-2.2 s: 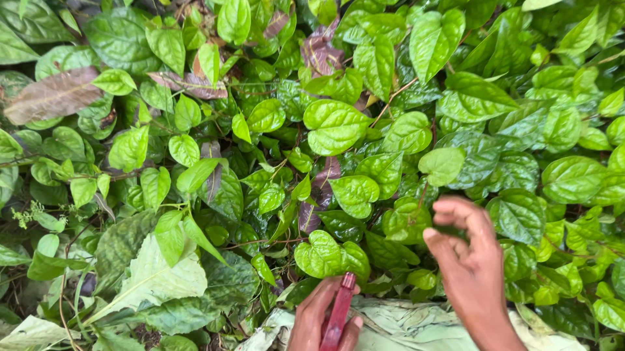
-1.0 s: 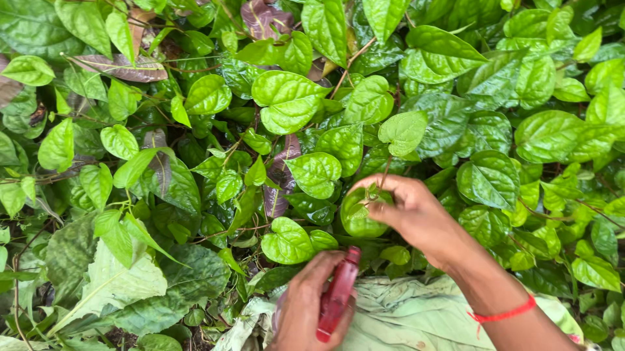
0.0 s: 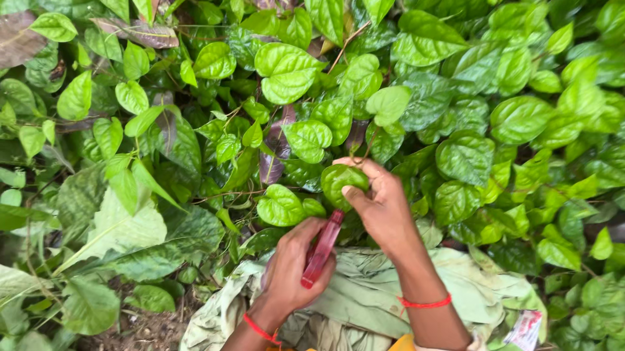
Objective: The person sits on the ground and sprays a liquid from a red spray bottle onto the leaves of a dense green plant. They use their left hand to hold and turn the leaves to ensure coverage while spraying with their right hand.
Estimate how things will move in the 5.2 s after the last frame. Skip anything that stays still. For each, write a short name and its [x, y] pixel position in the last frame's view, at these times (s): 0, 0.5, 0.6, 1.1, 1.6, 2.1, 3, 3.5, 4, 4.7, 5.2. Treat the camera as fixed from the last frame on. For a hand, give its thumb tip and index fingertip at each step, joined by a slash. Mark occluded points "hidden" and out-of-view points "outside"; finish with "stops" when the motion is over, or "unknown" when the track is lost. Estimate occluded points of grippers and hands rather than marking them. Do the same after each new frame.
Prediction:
red spray bottle: [318, 253] [323, 258] [322, 257] [322, 257] [327, 257] [327, 261] [328, 260] [322, 261] [319, 248] [323, 234] [347, 245]
rounded bright green betel leaf: [343, 185] [356, 188] [353, 187] [358, 197] [352, 198] [360, 198] [367, 198] [371, 191] [369, 187] [374, 178] [371, 180]
left hand: [329, 257]/[328, 227] [334, 263]/[333, 228] [334, 263]/[333, 227] [330, 264]/[330, 228] [337, 264]/[336, 229] [338, 263]/[339, 232] [337, 268]/[339, 231] [334, 268]/[335, 233] [332, 252]/[333, 222] [336, 237]/[334, 211] [357, 250]/[355, 217]
right hand: [343, 190]/[335, 167] [354, 191]/[353, 165] [353, 196]/[354, 170] [355, 197]/[354, 176] [354, 196]/[353, 179] [351, 202]/[355, 178] [363, 188]/[361, 175] [361, 194]/[368, 167] [363, 190]/[372, 163] [360, 177]/[363, 165] [367, 189]/[363, 164]

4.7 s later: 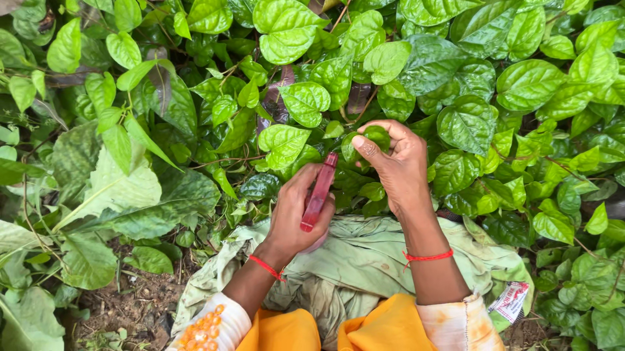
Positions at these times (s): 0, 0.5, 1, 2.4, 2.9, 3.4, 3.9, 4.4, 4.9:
red spray bottle: [315, 197] [339, 208] [339, 215] [335, 206] [351, 225] [345, 205] [359, 205] [370, 217] [376, 220]
rounded bright green betel leaf: [368, 140] [365, 142] [367, 145] [372, 128] [369, 140] stops
small wet dark green betel leaf: [396, 101] [396, 101] [396, 101] [396, 101] [396, 101] [396, 101] [393, 112] stops
broad dark green heart-shaped betel leaf: [467, 124] [467, 124] [467, 124] [467, 124] [467, 124] [467, 124] [467, 124] [447, 137] [446, 128]
left hand: [328, 200]/[326, 174] [349, 214]/[348, 180] [348, 220]/[352, 187] [346, 216]/[347, 186] [362, 230]/[366, 196] [359, 212]/[355, 182] [369, 212]/[369, 180] [380, 225]/[385, 188] [384, 228]/[388, 195]
right hand: [355, 140]/[359, 128] [361, 152]/[359, 127] [361, 155]/[363, 124] [379, 142]/[374, 132] [441, 133]/[438, 119] [396, 116]/[413, 96] [389, 131]/[404, 109] [465, 127]/[479, 105] [442, 140]/[457, 116]

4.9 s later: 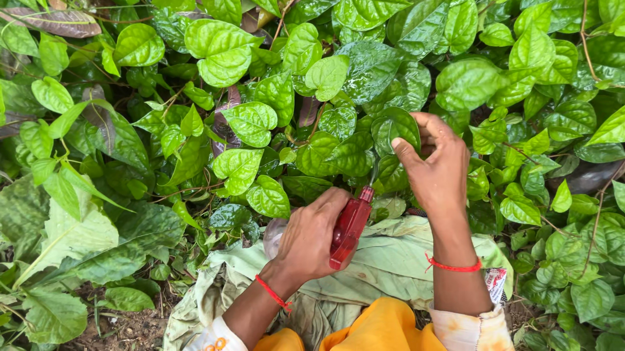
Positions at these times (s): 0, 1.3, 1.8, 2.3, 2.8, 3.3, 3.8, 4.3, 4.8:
red spray bottle: [342, 232] [342, 229] [359, 247] [356, 240] [327, 245] [335, 226] [334, 217] [342, 220] [345, 223]
broad dark green heart-shaped betel leaf: [395, 132] [430, 113] stops
pointed glossy green betel leaf: [349, 159] [349, 159] [349, 159] [349, 159] [349, 159] [349, 159] [356, 154] [365, 152] [361, 152]
left hand: [351, 238]/[350, 204] [352, 237]/[355, 198] [368, 261]/[373, 219] [363, 253]/[367, 211] [341, 254]/[345, 214] [344, 235]/[347, 199] [344, 221]/[341, 191] [352, 226]/[347, 194] [354, 231]/[348, 201]
right hand: [397, 142]/[407, 116] [441, 168]/[443, 143] [421, 173]/[442, 150] [408, 169]/[427, 147] [440, 171]/[458, 146] [360, 161]/[376, 140] [357, 157]/[366, 138] [368, 151]/[376, 129] [367, 149]/[376, 131]

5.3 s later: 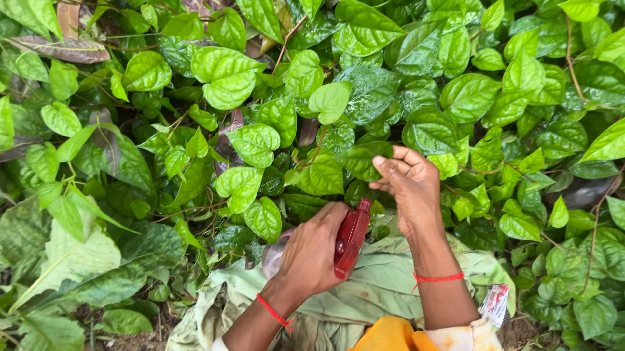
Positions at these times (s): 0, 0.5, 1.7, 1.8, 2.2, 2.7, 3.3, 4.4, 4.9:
red spray bottle: [342, 241] [341, 240] [354, 250] [355, 248] [350, 247] [346, 246] [347, 244] [343, 238] [344, 254]
pointed glossy green betel leaf: [365, 160] [366, 170] [361, 180] stops
oval glossy green betel leaf: [416, 192] [416, 192] [416, 192] [416, 192] [416, 192] [416, 192] [404, 181] [414, 178] [376, 185]
left hand: [350, 247]/[345, 217] [349, 244]/[346, 217] [361, 256]/[360, 222] [362, 257]/[361, 224] [358, 254]/[359, 223] [356, 254]/[357, 221] [355, 253]/[354, 219] [353, 250]/[350, 213] [350, 259]/[349, 227]
right hand: [378, 160]/[385, 152] [378, 169]/[383, 152] [413, 178]/[417, 158] [406, 180]/[410, 159] [385, 187]/[396, 151] [397, 189]/[398, 147] [395, 180]/[404, 169] [426, 164]/[436, 155] [370, 191]/[374, 164]

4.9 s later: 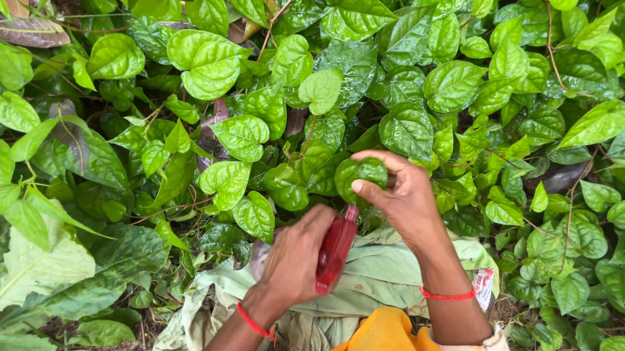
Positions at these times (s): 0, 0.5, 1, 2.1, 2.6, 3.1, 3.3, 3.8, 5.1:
red spray bottle: [328, 252] [324, 248] [324, 245] [325, 247] [326, 246] [359, 303] [361, 291] [363, 277] [347, 279]
oval glossy green betel leaf: [360, 178] [359, 177] [359, 180] [345, 176] [349, 178] [385, 171] stops
left hand: [335, 256]/[332, 223] [334, 253]/[328, 221] [336, 253]/[332, 216] [337, 254]/[333, 218] [337, 255]/[333, 219] [363, 314]/[373, 278] [369, 313]/[373, 270] [384, 288]/[375, 255] [360, 288]/[359, 255]
right hand: [353, 185]/[356, 157] [352, 171]/[346, 159] [350, 177]/[363, 161] [350, 177]/[349, 158] [362, 171]/[355, 156] [422, 210]/[425, 187] [435, 215]/[437, 193] [414, 210]/[423, 193] [393, 227]/[385, 205]

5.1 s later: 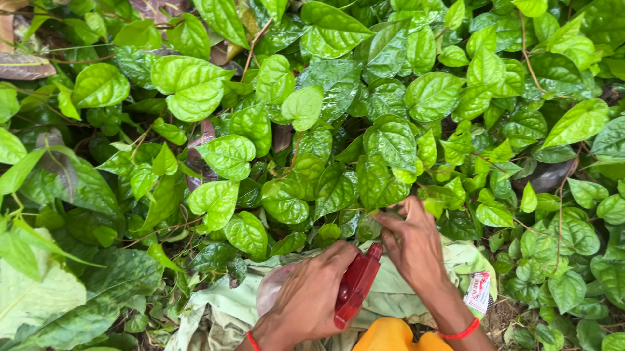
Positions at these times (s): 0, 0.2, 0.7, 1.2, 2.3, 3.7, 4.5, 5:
red spray bottle: [342, 289] [337, 288] [342, 276] [344, 275] [332, 272] [321, 262] stops
oval glossy green betel leaf: [374, 181] [374, 181] [375, 176] [370, 176] [355, 174] [361, 188] [350, 190] [353, 194]
left hand: [354, 297]/[352, 263] [351, 297]/[350, 261] [359, 285]/[352, 251] [356, 282]/[351, 253] [346, 284]/[337, 242] [334, 269]/[325, 239] stops
right hand: [386, 233]/[377, 212] [382, 220]/[382, 206] [389, 200]/[388, 191] [390, 204]/[398, 183] [339, 196]/[370, 149] [363, 201]/[369, 165] [349, 190]/[353, 168] [361, 178]/[355, 170]

